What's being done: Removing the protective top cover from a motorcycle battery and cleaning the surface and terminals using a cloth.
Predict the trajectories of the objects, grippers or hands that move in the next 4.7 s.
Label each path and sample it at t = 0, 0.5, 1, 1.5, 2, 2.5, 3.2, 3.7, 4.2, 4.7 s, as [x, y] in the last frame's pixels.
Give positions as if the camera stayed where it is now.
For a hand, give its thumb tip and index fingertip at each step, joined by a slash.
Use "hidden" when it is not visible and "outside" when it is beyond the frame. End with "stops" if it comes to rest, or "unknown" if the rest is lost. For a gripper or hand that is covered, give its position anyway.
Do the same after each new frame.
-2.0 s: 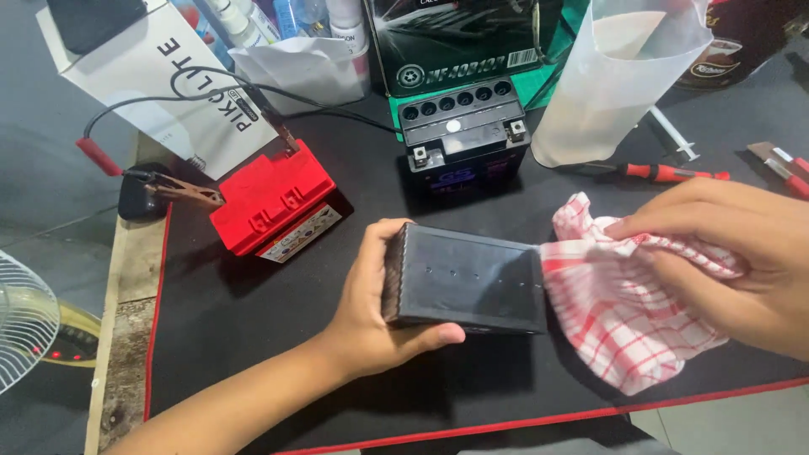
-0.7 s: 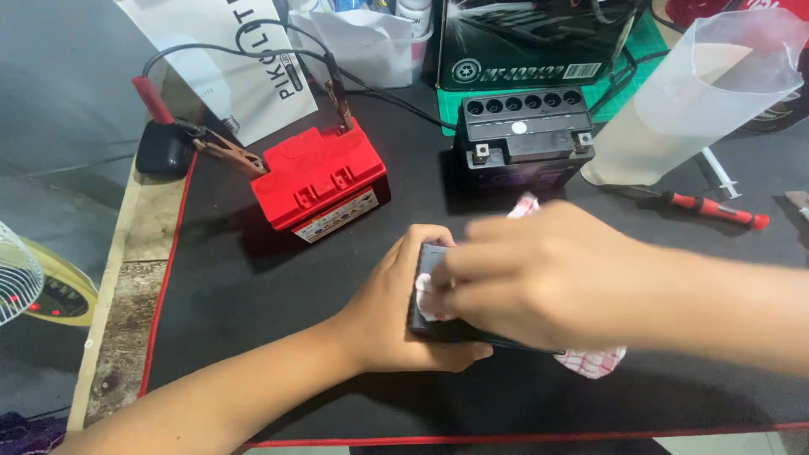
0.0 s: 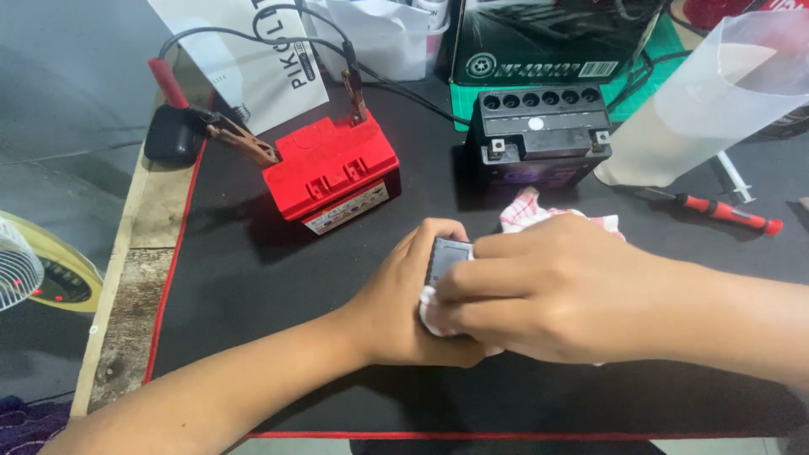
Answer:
black GTZ-5S motorcycle battery: [455, 278] [500, 293] [503, 292] [504, 291] [501, 292] [506, 294] [499, 351] [503, 377] [484, 338] [483, 339]
red and white checkered cloth: [544, 240] [606, 252] [602, 254] [605, 265] [592, 269] [612, 280] [625, 309] [620, 321] [607, 302] [582, 323]
left hand: [481, 350]/[463, 246] [488, 350]/[464, 248] [491, 350]/[467, 246] [491, 350]/[468, 247] [489, 351]/[465, 247] [478, 296]/[464, 264] [492, 416]/[439, 268] [494, 451]/[462, 304] [478, 409]/[442, 268] [419, 239]/[455, 255]
right hand: [463, 319]/[453, 319] [602, 338]/[590, 324] [599, 313]/[582, 286] [589, 308]/[577, 286] [583, 321]/[567, 299] [581, 285]/[577, 255] [595, 388]/[586, 333] [589, 436]/[580, 401] [586, 377]/[563, 345] [503, 305]/[478, 298]

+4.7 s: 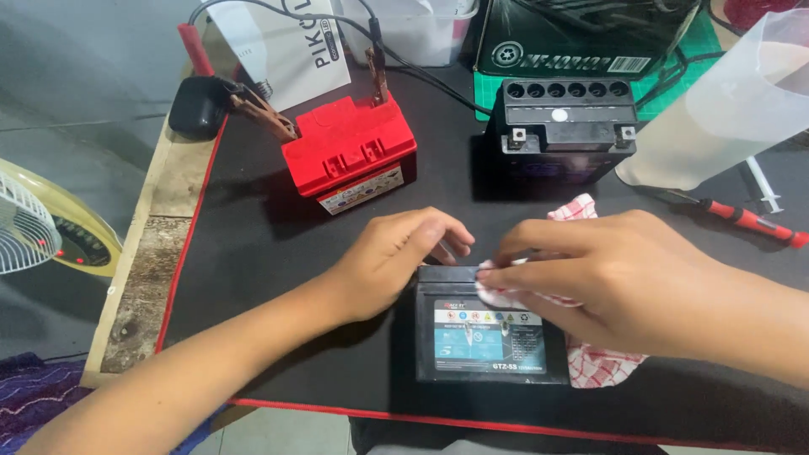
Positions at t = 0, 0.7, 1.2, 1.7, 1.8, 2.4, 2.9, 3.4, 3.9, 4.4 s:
black GTZ-5S motorcycle battery: [489, 325] [491, 325] [486, 334] [492, 326] [493, 324] [532, 334] [523, 336] [515, 331] [511, 333] [494, 326]
red and white checkered cloth: [592, 316] [598, 310] [585, 261] [609, 302] [631, 301] [618, 302] [628, 298] [627, 294] [625, 298] [626, 284]
left hand: [433, 221]/[466, 241] [450, 268]/[471, 262] [460, 322]/[467, 275] [456, 319]/[482, 257] [462, 321]/[489, 262] [514, 421]/[543, 339] [502, 428]/[530, 329] [500, 419]/[524, 328] [492, 414]/[521, 310] [450, 236]/[489, 265]
right hand: [512, 293]/[487, 283] [577, 293]/[540, 270] [489, 320]/[454, 281] [605, 355]/[554, 298] [608, 381]/[563, 332] [593, 322]/[547, 265] [606, 345]/[559, 314] [601, 354]/[554, 325] [606, 348]/[561, 315] [567, 367]/[525, 342]

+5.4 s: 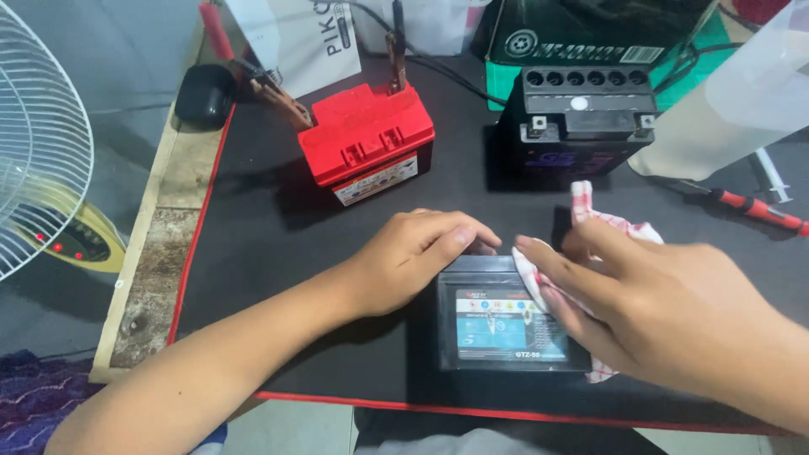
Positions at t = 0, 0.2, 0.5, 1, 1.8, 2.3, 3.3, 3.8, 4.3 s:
black GTZ-5S motorcycle battery: [508, 316] [518, 314] [537, 323] [548, 324] [591, 286] [565, 281] [578, 287] [584, 290] [590, 304]
red and white checkered cloth: [588, 272] [633, 276] [666, 304] [673, 304] [700, 286] [682, 269] [667, 283] [637, 294] [638, 301]
left hand: [467, 232]/[494, 246] [503, 309]/[517, 256] [562, 425]/[554, 244] [553, 388]/[560, 272] [571, 363]/[570, 210] [547, 361]/[546, 215] [561, 366]/[573, 204] [596, 381]/[595, 197] [580, 367]/[576, 259]
right hand: [551, 299]/[524, 249] [601, 340]/[575, 278] [613, 387]/[589, 340] [633, 376]/[583, 319] [709, 295]/[682, 251] [592, 349]/[634, 366] [631, 365]/[625, 243] [618, 313]/[594, 263] [615, 313]/[592, 272]

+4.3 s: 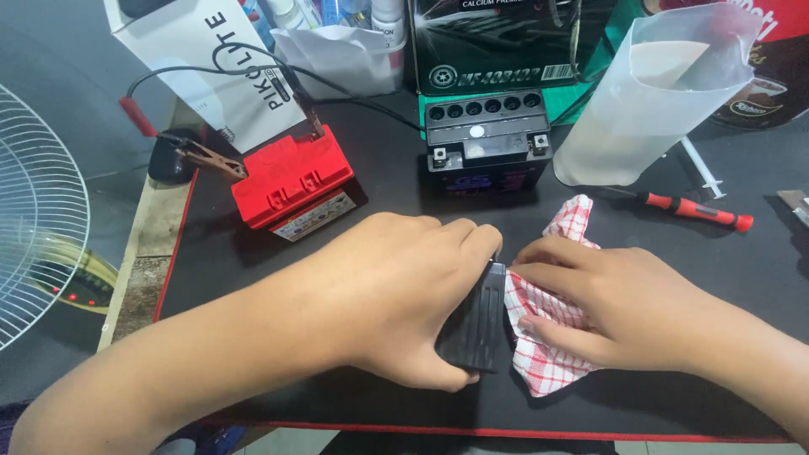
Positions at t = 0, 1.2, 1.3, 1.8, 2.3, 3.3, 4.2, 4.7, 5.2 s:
black GTZ-5S motorcycle battery: [478, 318] [453, 305] [456, 306] [465, 306] [444, 319] [418, 314] [427, 303] [442, 300] [444, 301]
red and white checkered cloth: [552, 310] [569, 296] [569, 294] [567, 298] [551, 297] [466, 275] [488, 272] [564, 324] [571, 315]
left hand: [471, 379]/[462, 277] [421, 335]/[423, 345] [417, 309]/[419, 318] [396, 326]/[418, 279] [394, 371]/[397, 281] [396, 361]/[408, 272] stops
right hand: [528, 323]/[513, 284] [546, 258]/[550, 258] [546, 259]/[551, 258] [537, 258]/[539, 254] [531, 251]/[514, 238] [412, 289]/[373, 283] [477, 308]/[406, 291] [510, 276]/[483, 253] [520, 293]/[496, 272]

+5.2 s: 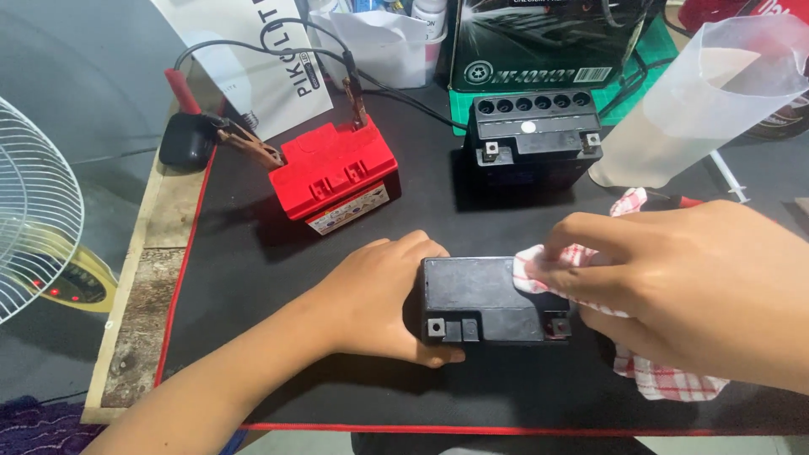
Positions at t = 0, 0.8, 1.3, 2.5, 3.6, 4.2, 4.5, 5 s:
red and white checkered cloth: [638, 316] [618, 337] [654, 334] [662, 336] [672, 311] stops
left hand: [455, 363]/[450, 272] [451, 365]/[446, 272] [451, 367]/[444, 275] [466, 366]/[457, 271] [443, 321]/[432, 254] [466, 434]/[494, 298] [478, 438]/[504, 303] [477, 442]/[508, 304]
right hand: [580, 294]/[554, 273] [491, 276]/[469, 254] [563, 268]/[576, 252] [564, 280]/[570, 235] [483, 273]/[545, 272] [563, 281]/[526, 249] [617, 290]/[569, 278] [599, 297]/[561, 279]

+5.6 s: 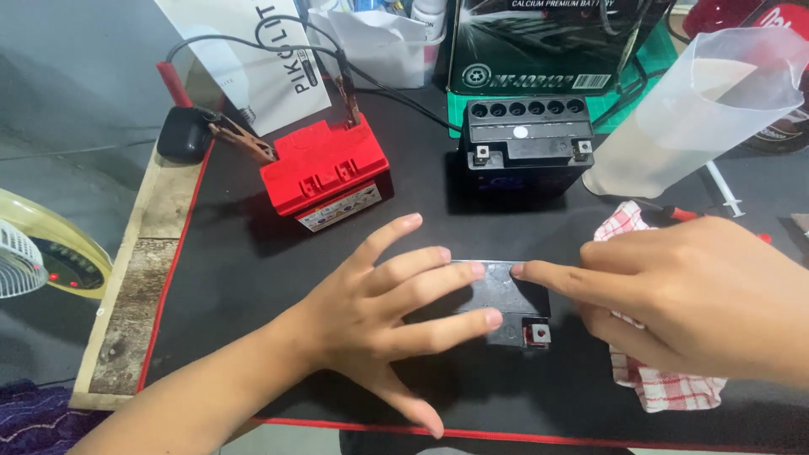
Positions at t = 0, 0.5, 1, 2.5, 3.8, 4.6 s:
black GTZ-5S motorcycle battery: [483, 306] [486, 305] [478, 304] [474, 305] [489, 331] [487, 357]
red and white checkered cloth: [655, 322] [655, 322] [630, 318] [605, 280] [617, 317] [594, 342]
left hand: [445, 443]/[492, 319] [462, 413]/[479, 307] [465, 378]/[451, 280] [454, 393]/[452, 272] [457, 373]/[459, 291] [452, 359]/[457, 323]
right hand: [591, 302]/[527, 267] [558, 319]/[530, 306] [548, 312]/[540, 301] [549, 344]/[536, 330] [560, 273]/[540, 265] [475, 318]/[469, 316]

